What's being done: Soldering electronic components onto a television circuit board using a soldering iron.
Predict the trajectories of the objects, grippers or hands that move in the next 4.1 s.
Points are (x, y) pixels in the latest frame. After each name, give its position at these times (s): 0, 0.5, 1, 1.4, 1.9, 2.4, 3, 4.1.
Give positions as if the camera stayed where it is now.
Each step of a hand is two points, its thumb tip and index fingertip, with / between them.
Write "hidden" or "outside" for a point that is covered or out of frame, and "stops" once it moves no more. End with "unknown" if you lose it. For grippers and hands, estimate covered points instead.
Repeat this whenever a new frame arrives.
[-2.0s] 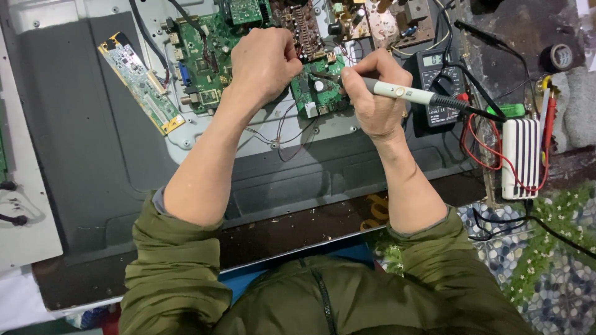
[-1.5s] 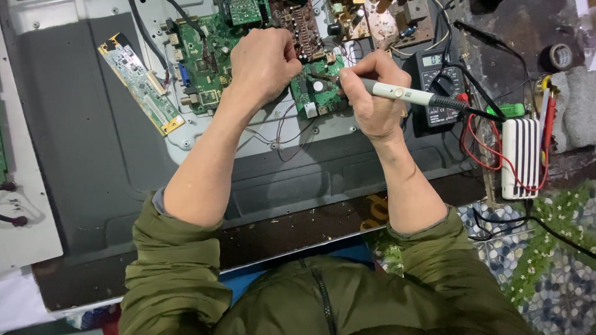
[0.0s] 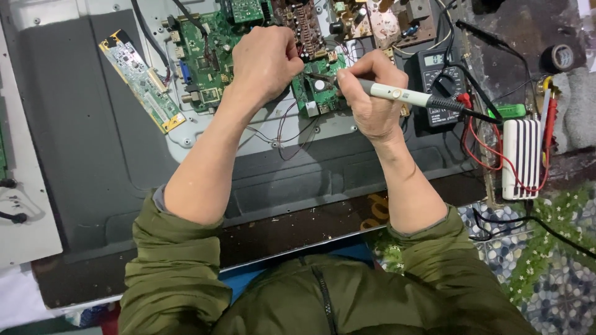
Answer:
white and grey soldering iron: (378, 90) (376, 91) (370, 96) (372, 94) (377, 94) (380, 91) (380, 91) (371, 100)
right hand: (342, 69)/(348, 78) (339, 71)/(345, 78) (333, 77)/(344, 83) (336, 75)/(345, 81) (340, 73)/(349, 80) (345, 70)/(353, 77) (344, 68)/(352, 78) (336, 75)/(344, 85)

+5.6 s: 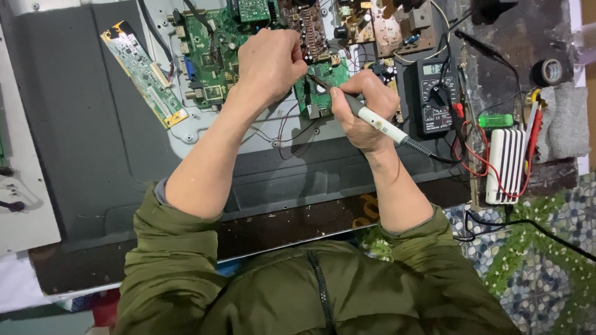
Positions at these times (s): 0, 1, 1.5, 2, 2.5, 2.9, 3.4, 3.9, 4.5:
white and grey soldering iron: (366, 114) (362, 117) (363, 117) (365, 117) (362, 117) (365, 116) (375, 107) stops

